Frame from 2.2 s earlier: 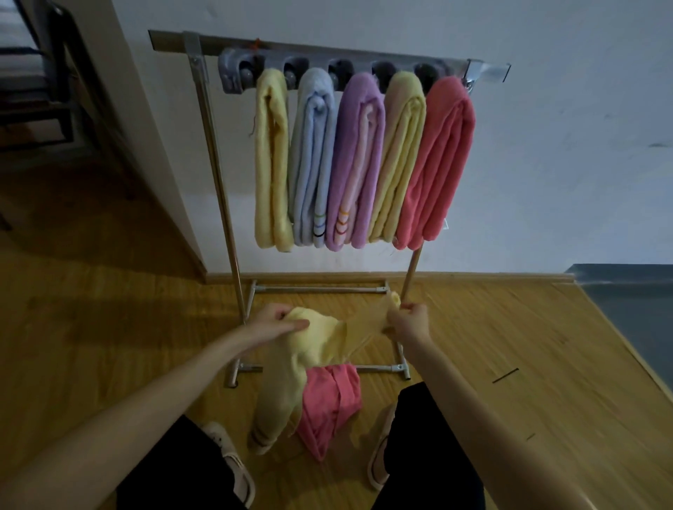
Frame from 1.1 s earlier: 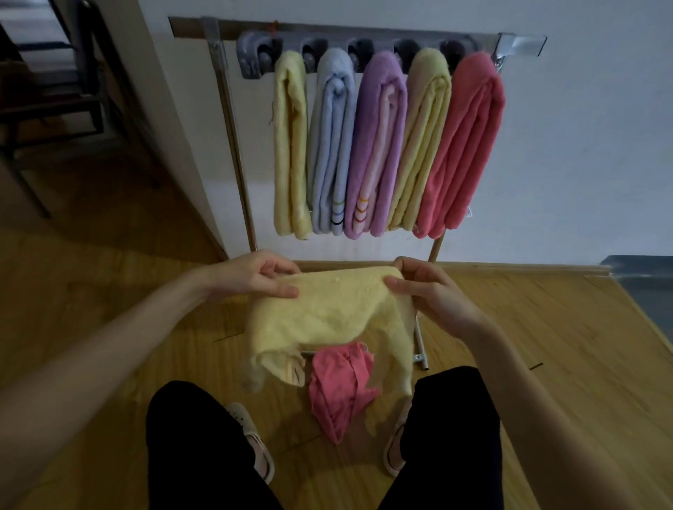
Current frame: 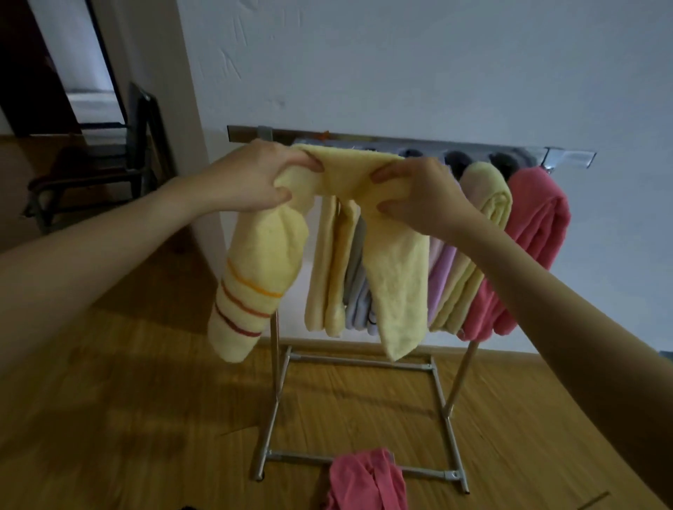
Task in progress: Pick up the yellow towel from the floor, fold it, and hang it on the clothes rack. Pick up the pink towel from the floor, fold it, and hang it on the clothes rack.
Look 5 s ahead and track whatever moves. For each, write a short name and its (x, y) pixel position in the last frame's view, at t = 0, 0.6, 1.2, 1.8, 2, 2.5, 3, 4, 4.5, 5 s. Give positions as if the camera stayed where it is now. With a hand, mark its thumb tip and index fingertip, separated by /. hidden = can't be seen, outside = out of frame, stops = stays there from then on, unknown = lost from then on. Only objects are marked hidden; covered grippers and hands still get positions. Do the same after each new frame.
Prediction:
yellow towel with orange and red stripes: (345, 174) (318, 115) (315, 208) (324, 222) (330, 232) (322, 232) (301, 220) (382, 356) stops
pink towel: (366, 484) (366, 484) (366, 484) (366, 484) (366, 484) (366, 484) (366, 484) (366, 484) (360, 477) (357, 467)
left hand: (291, 196)/(325, 167) (307, 171)/(328, 156) (313, 231)/(324, 195) (295, 248)/(287, 246) (333, 276)/(328, 263) (309, 254)/(295, 251) (291, 248)/(283, 238) outside/(324, 506) outside (327, 491)/(331, 496)
right hand: (386, 202)/(375, 174) (368, 183)/(360, 164) (370, 224)/(356, 198) (368, 244)/(373, 205) (366, 250)/(373, 223) (348, 264)/(352, 257) (352, 269)/(355, 261) outside/(388, 482) outside outside/(342, 505)

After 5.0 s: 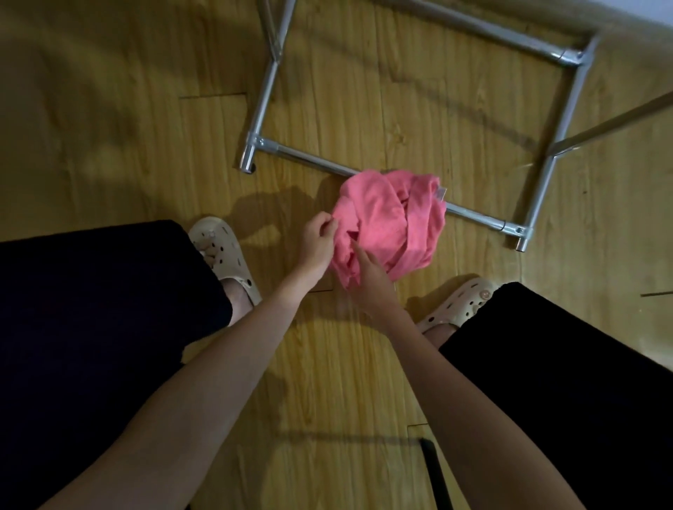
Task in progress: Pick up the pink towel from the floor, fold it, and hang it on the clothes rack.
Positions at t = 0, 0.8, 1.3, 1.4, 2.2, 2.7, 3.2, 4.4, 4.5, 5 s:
left hand: (333, 221)/(337, 229) (468, 326)/(479, 365) unknown
right hand: (347, 276)/(351, 238) (486, 361)/(473, 320) unknown

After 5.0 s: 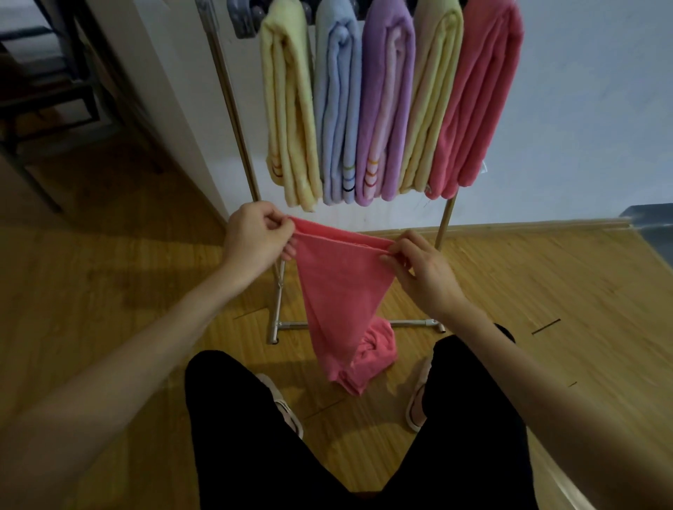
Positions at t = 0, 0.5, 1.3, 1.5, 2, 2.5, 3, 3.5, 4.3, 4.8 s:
pink towel: (341, 294) (343, 305) (347, 308) (354, 303) (364, 301) (367, 298) (362, 290) (369, 293) (361, 266) (369, 278)
left hand: (289, 220)/(292, 227) (289, 233)/(267, 247) (318, 284)/(352, 280) (323, 284)/(358, 278) (346, 248)/(353, 255) (380, 215)/(373, 218) (392, 206)/(382, 205) (397, 195)/(383, 199) (354, 295)/(350, 277) (354, 301)/(346, 296)
right hand: (384, 253)/(391, 256) (393, 240)/(398, 233) (382, 222)/(376, 202) (382, 220)/(375, 203) (395, 210)/(386, 202) (386, 211)/(385, 205) (389, 203)/(383, 196) (393, 210)/(387, 193) (387, 173)/(376, 164) (457, 220)/(456, 207)

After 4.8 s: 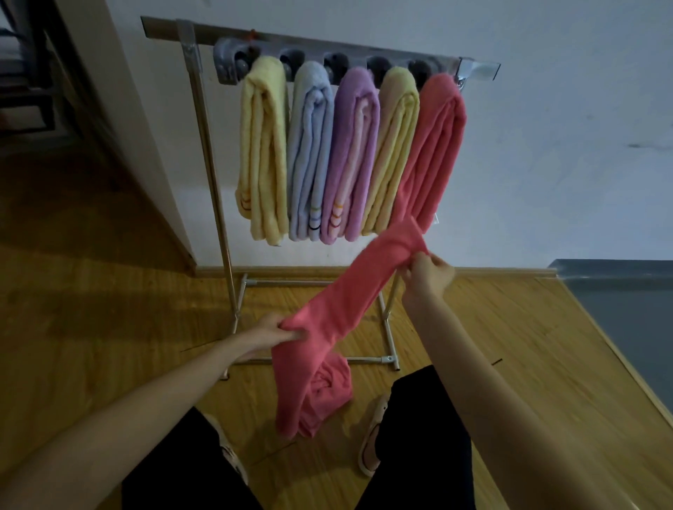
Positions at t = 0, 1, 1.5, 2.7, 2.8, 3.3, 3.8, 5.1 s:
pink towel: (328, 315) (303, 323) (298, 296) (172, 10) (177, 13) (188, 49) (204, 132) hidden
left hand: (313, 338)/(305, 332) (317, 299)/(324, 303) (256, 284)/(271, 280) (156, 52)/(172, 24) (161, 53)/(174, 27) (184, 103)/(188, 82) (214, 162)/(219, 140) (272, 390)/(271, 380)
right hand: (410, 265)/(410, 254) (322, 322)/(322, 319) (345, 289)/(340, 269) (231, 88)/(216, 52) (228, 91)/(218, 56) (231, 114)/(226, 67) (234, 134)/(228, 92) (322, 384)/(320, 367)

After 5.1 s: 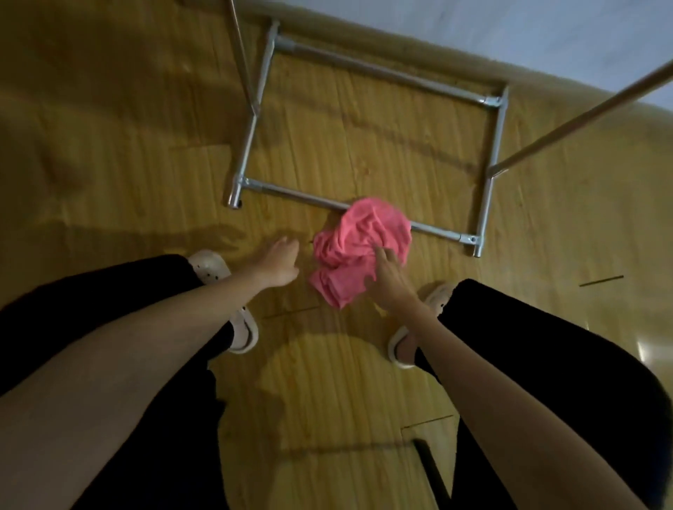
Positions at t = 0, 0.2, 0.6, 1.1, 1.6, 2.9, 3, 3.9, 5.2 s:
pink towel: (362, 247) (362, 247) (351, 229) (351, 239) (428, 429) hidden hidden hidden hidden
left hand: (296, 262)/(297, 243) (301, 282)/(307, 268) (322, 291)/(327, 278) (297, 291)/(302, 286) (286, 266)/(285, 278) outside outside outside unknown
right hand: (373, 278)/(376, 247) (349, 299)/(352, 271) (347, 299)/(350, 283) (355, 281)/(358, 276) (420, 286)/(419, 289) outside outside outside unknown

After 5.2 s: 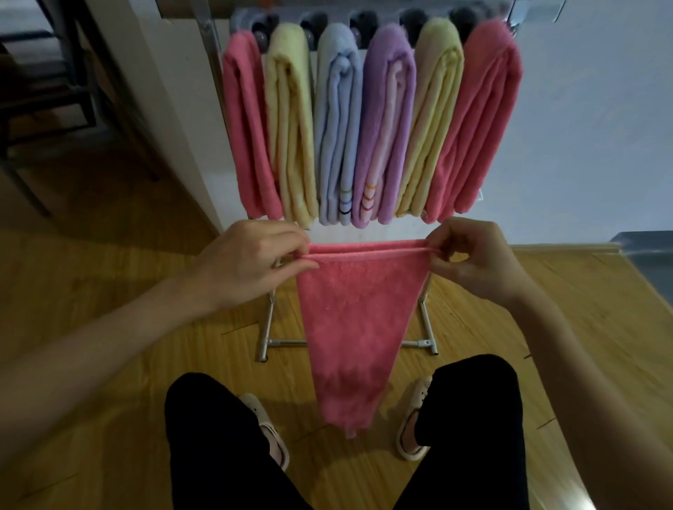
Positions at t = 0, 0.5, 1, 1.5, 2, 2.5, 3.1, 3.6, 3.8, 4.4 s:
pink towel: (357, 321) (352, 326) (355, 344) (348, 337) (342, 338) (356, 337) (344, 299) (335, 292) (365, 293) (344, 317)
left hand: (320, 267)/(307, 256) (319, 282)/(331, 258) (306, 326)/(328, 320) (332, 305)/(352, 305) (375, 261)/(369, 251) (375, 247)/(361, 233) (338, 250)/(323, 196) (328, 333)/(326, 327) (345, 340)/(342, 334) (359, 284)/(362, 293)
right hand: (430, 261)/(430, 254) (421, 237)/(409, 227) (393, 246)/(377, 235) (385, 248)/(376, 238) (370, 249)/(365, 242) (376, 248)/(365, 231) (374, 209)/(367, 190) (363, 198)/(357, 187) (436, 204)/(437, 192) (408, 354)/(416, 353)

